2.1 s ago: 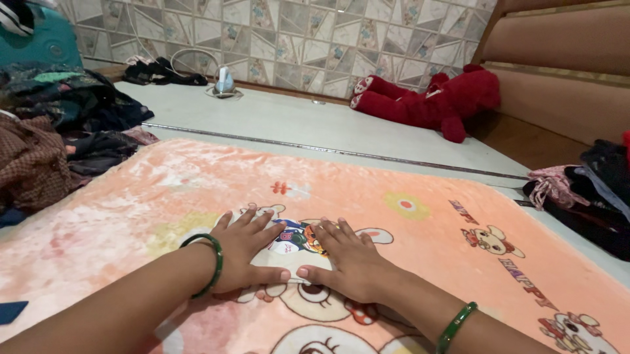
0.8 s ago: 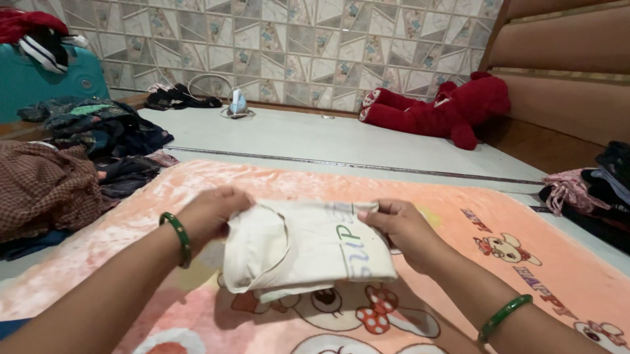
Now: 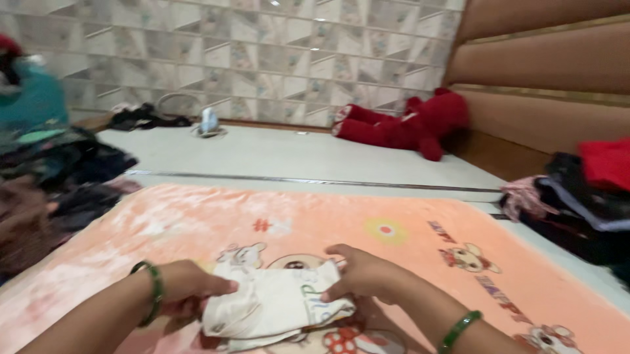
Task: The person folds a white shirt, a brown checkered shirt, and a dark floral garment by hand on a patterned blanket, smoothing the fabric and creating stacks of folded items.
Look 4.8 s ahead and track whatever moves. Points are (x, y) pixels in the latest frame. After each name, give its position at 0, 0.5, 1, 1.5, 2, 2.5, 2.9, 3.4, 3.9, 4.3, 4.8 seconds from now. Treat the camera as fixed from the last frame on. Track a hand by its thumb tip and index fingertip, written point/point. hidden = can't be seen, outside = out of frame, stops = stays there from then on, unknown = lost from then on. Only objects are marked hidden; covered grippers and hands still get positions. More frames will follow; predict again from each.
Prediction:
white printed shirt: (278, 302) (462, 277) outside outside outside stops
brown checkered shirt: (22, 218) (22, 218) (22, 218) (22, 218) (22, 218) (22, 218) (22, 218) outside (63, 204) (326, 208) (322, 293)
left hand: (233, 285)/(214, 302) (369, 281)/(350, 247) outside outside (491, 292)/(469, 249) (191, 288)/(173, 263) (116, 231)/(90, 222) (88, 227)/(44, 209) (115, 258)/(53, 196) (123, 291)/(95, 211) (132, 296)/(135, 243)
right hand: (326, 300)/(325, 253) (501, 259)/(477, 250) outside outside (522, 306)/(513, 260) (399, 312)/(397, 278) (156, 293)/(156, 269) (51, 250)/(39, 235) (214, 153)/(203, 125) (418, 124)/(430, 97) (412, 254)/(418, 233)

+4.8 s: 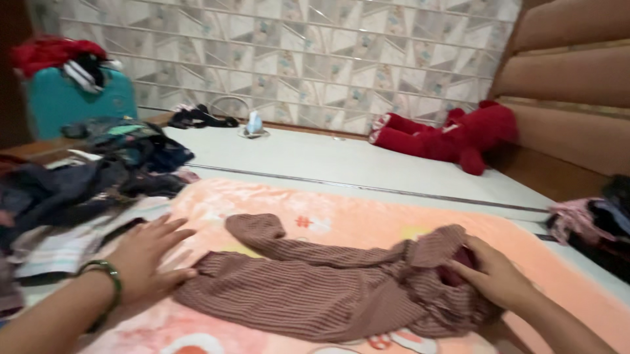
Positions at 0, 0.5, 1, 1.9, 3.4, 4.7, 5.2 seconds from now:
brown checkered shirt: (354, 290) (358, 292) (391, 283) (349, 275) (439, 262) (416, 292) (404, 299)
left hand: (191, 276)/(195, 230) (350, 264)/(351, 246) (400, 227)/(399, 235) (332, 266)/(335, 239) (301, 160)/(316, 171) (315, 215)/(320, 220) (321, 258)/(301, 252)
right hand: (445, 264)/(452, 244) (425, 292)/(432, 258) (503, 250)/(493, 239) (415, 283)/(410, 266) (606, 200)/(570, 191) (541, 239)/(521, 236) (500, 280)/(497, 295)

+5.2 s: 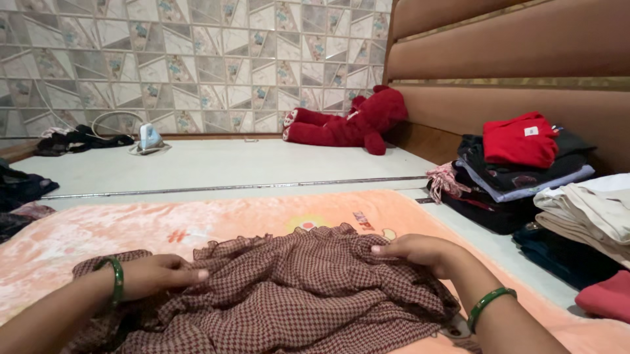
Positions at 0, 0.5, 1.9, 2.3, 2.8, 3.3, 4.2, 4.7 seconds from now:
brown checkered shirt: (285, 293) (276, 283) (355, 257) (362, 253) (361, 267) (360, 257) (371, 269) (375, 281)
left hand: (198, 270)/(183, 267) (194, 229)/(194, 226) (299, 293)/(286, 282) (319, 247)/(324, 252) (298, 279)/(273, 291) (318, 276)/(323, 274) (309, 282)/(302, 290) (303, 305)/(287, 314)
right hand: (377, 250)/(380, 265) (382, 233)/(368, 230) (456, 268)/(466, 264) (461, 275)/(469, 271) (471, 279)/(480, 282) (468, 302)/(478, 263) (508, 273)/(494, 257) outside/(547, 344)

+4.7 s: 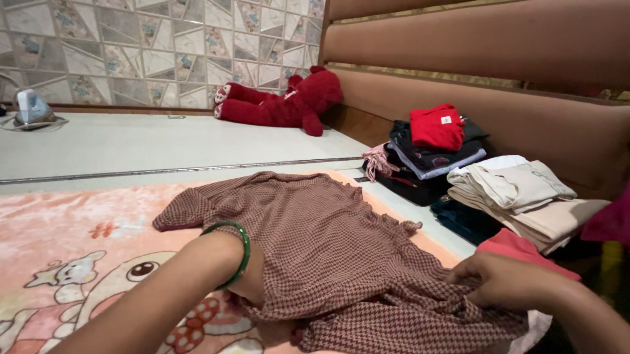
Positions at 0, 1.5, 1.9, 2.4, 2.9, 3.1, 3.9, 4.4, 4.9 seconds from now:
brown checkered shirt: (325, 251) (301, 259) (285, 253) (291, 259) (288, 259) (284, 261) (291, 254) (292, 246) (295, 260)
left hand: (260, 281)/(244, 292) (179, 218)/(172, 209) (156, 187)/(154, 192) (218, 215)/(206, 204) (217, 204)/(214, 210) (192, 213)/(186, 210) (245, 230)/(226, 209) stops
right hand: (472, 302)/(452, 282) (372, 215)/(367, 204) (312, 205)/(313, 194) (322, 200)/(321, 196) (331, 202)/(321, 198) (331, 202)/(322, 199) (290, 192)/(291, 193) (298, 136)/(298, 127) (322, 202)/(321, 192)

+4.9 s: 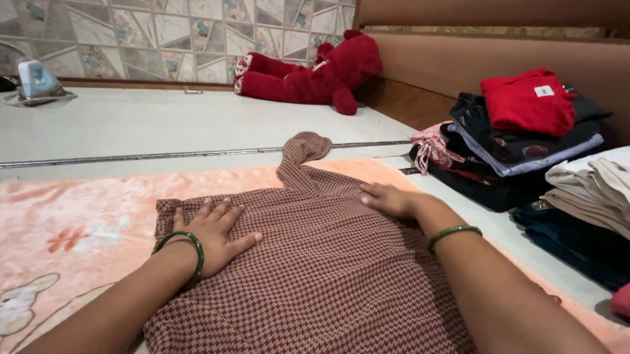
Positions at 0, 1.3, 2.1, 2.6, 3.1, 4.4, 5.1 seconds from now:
brown checkered shirt: (320, 265) (320, 265) (319, 279) (307, 240) (309, 249) (298, 251) (302, 245)
left hand: (260, 237)/(237, 207) outside/(244, 288) outside (204, 244)/(193, 258) (197, 272)/(176, 264) outside (133, 198)/(164, 197)
right hand: (360, 199)/(358, 186) (485, 304)/(469, 269) outside/(589, 350) (398, 196)/(392, 186) (428, 248)/(441, 245) (407, 248)/(399, 228) (398, 230)/(410, 206)

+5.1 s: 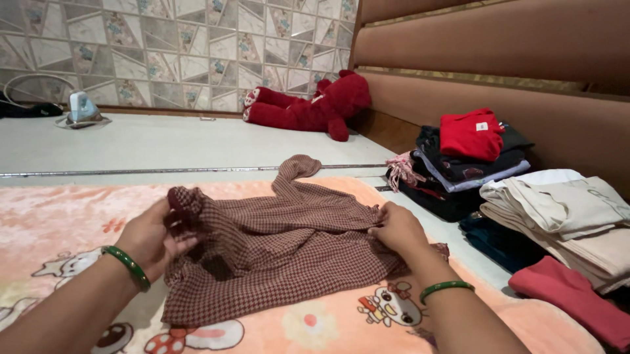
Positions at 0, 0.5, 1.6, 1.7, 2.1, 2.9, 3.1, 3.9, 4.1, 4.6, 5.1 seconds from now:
brown checkered shirt: (295, 248) (299, 250) (279, 250) (280, 247) (280, 242) (289, 251) (288, 251) (292, 246) stops
left hand: (175, 198)/(195, 199) (202, 232)/(204, 207) (69, 254)/(81, 243) (74, 251)/(95, 236) (129, 205)/(136, 194) (252, 286)/(236, 267) (229, 298)/(232, 281) (274, 286)/(259, 250) (264, 298)/(249, 255) (257, 274)/(238, 238) (254, 288)/(236, 252)
right hand: (371, 234)/(381, 216) (362, 219)/(359, 214) (289, 279)/(289, 263) (272, 294)/(269, 269) (262, 284)/(254, 276) (297, 248)/(295, 228) (305, 241)/(297, 210) (289, 264)/(291, 237) (308, 255)/(315, 238) (330, 244)/(333, 234) (272, 207)/(261, 195)

